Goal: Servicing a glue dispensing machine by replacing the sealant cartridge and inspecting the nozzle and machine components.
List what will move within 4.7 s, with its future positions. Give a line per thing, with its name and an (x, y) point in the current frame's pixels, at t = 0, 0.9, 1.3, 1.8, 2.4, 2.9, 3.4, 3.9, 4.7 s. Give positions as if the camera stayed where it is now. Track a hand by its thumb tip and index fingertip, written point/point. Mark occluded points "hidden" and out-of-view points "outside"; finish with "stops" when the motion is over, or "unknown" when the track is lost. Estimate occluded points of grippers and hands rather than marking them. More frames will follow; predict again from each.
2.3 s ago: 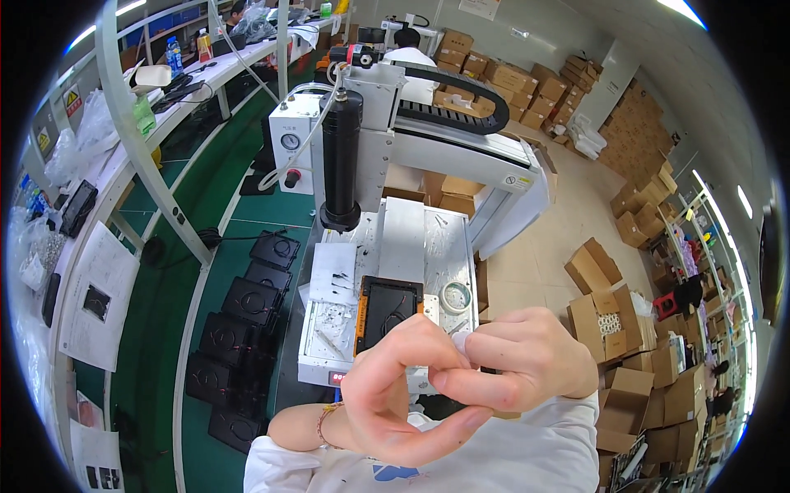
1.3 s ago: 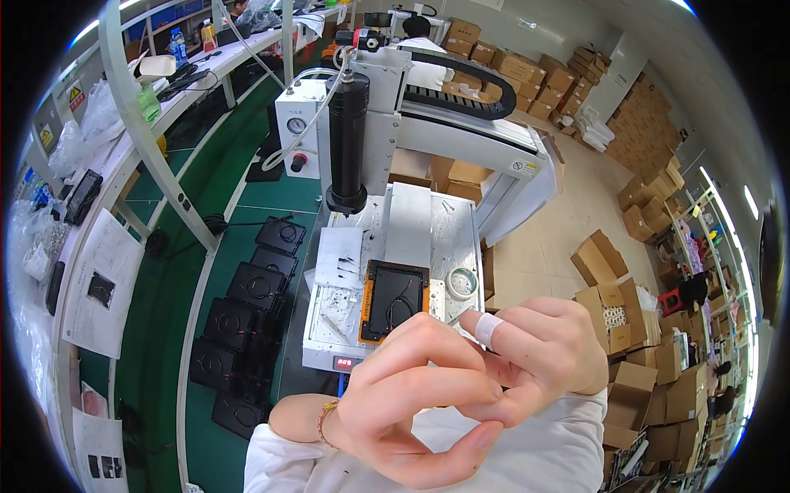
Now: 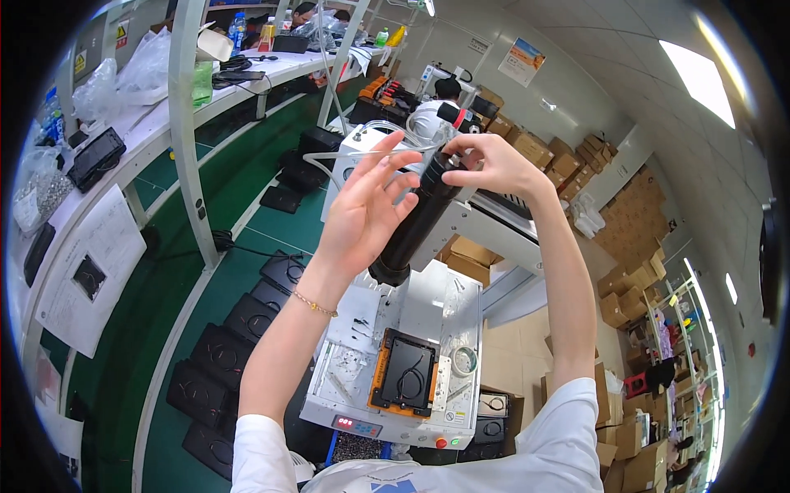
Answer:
clear plastic air hose: (364, 154) (358, 143) (358, 148) (360, 149) (361, 151) (365, 151) (401, 205) (401, 205) (347, 126)
left hand: (381, 159)/(399, 134) (368, 145)/(400, 127) (366, 144)/(401, 128) (368, 144)/(407, 130) (366, 147)/(404, 134) (381, 150)/(410, 137) (446, 208)/(422, 183) (447, 207)/(422, 168) (365, 118)/(397, 112)
right hand: (448, 177)/(450, 158) (424, 170)/(475, 168) (446, 178)/(456, 164) (450, 179)/(449, 155) (432, 178)/(463, 168) (441, 181)/(453, 161) (429, 178)/(464, 167) (429, 171)/(477, 172) (447, 176)/(455, 154)

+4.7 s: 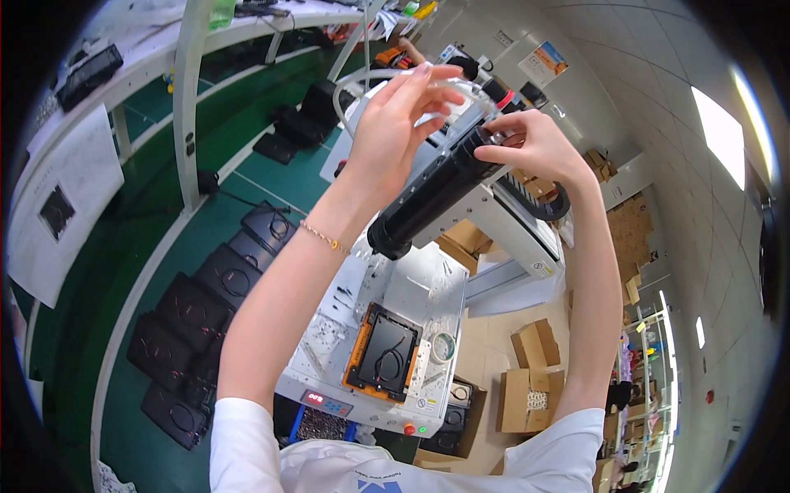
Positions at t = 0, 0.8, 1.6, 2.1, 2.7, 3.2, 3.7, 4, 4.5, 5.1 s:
black cylinder cap with metal fitting: (483, 144) (476, 149) (481, 157) (476, 158) (480, 159) (479, 151) (481, 155) (485, 155) (481, 148) (484, 166)
right hand: (483, 156)/(490, 135) (464, 162)/(490, 140) (487, 138)/(484, 130) (474, 143)/(476, 131) (468, 151)/(475, 136) (466, 139)/(482, 134) (473, 142)/(483, 131) (470, 143)/(486, 131) (474, 143)/(480, 128) (510, 207)/(520, 160)

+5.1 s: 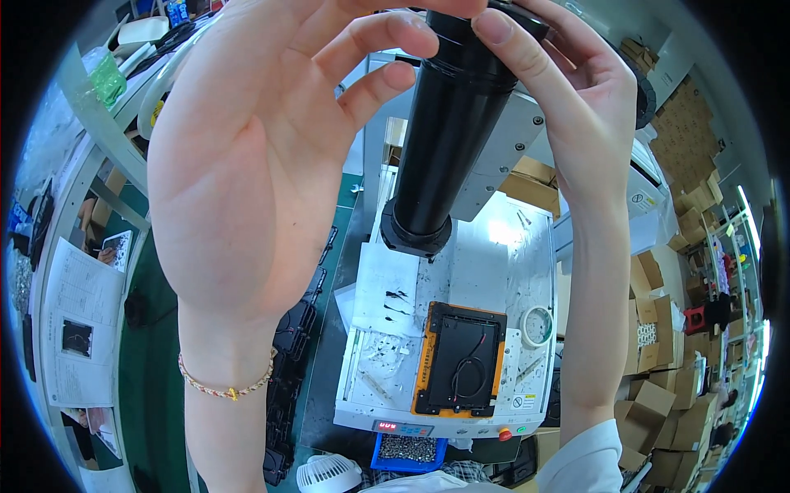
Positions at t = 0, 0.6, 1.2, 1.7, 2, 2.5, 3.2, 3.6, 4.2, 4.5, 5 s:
black cylinder cap with metal fitting: (479, 35) (475, 33) (475, 21) (490, 5) (484, 18) (482, 24) (474, 24) (474, 16) (476, 25) stops
clear plastic air hose: hidden hidden outside outside outside outside outside (235, 4) outside outside outside
right hand: (601, 131)/outside (445, 49)/(467, 0) (466, 60)/(472, 9) (491, 29)/outside (469, 49)/(463, 4) (475, 58)/(458, 13) (420, 31)/(509, 39) (397, 12)/(517, 50) (431, 33)/(542, 35) (440, 27)/(527, 41) (431, 40)/(535, 29)

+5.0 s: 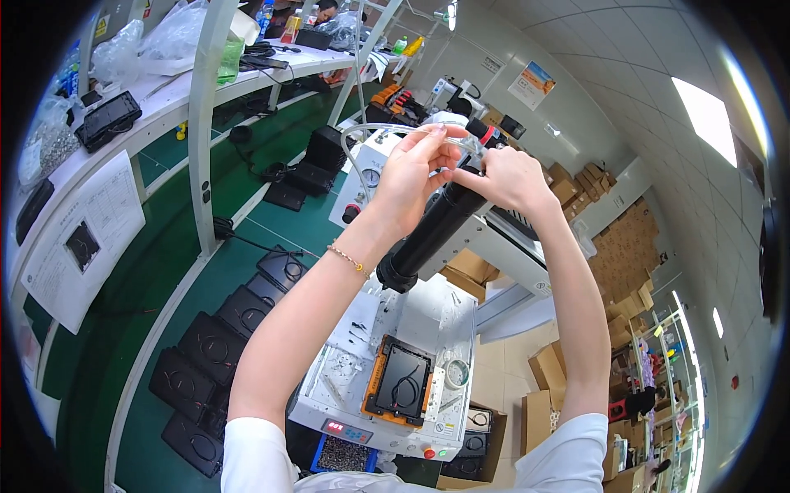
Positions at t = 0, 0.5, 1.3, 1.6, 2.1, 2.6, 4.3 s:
black cylinder cap with metal fitting: (470, 177) (473, 184) (465, 175) (468, 176) (465, 176) (508, 189) (477, 182)
clear plastic air hose: (397, 129) (396, 130) (394, 129) (398, 129) (397, 143) (429, 207) (435, 162)
right hand: (450, 182)/(497, 183) (471, 194)/(460, 171) (440, 174)/(479, 184) (444, 180)/(464, 180) (444, 180)/(473, 179) (498, 189)/(511, 172) (468, 183)/(474, 182)

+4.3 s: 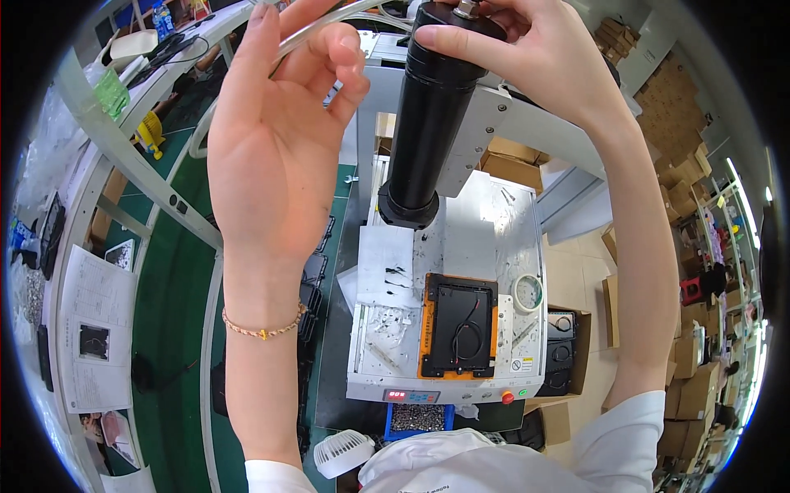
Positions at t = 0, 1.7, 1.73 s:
clear plastic air hose: (315, 26) (315, 45) (317, 45)
left hand: (262, 16)/outside (244, 34)/outside (246, 34)/outside
right hand: (431, 34)/(452, 34) (408, 44)/(469, 39) (407, 49)/(467, 40)

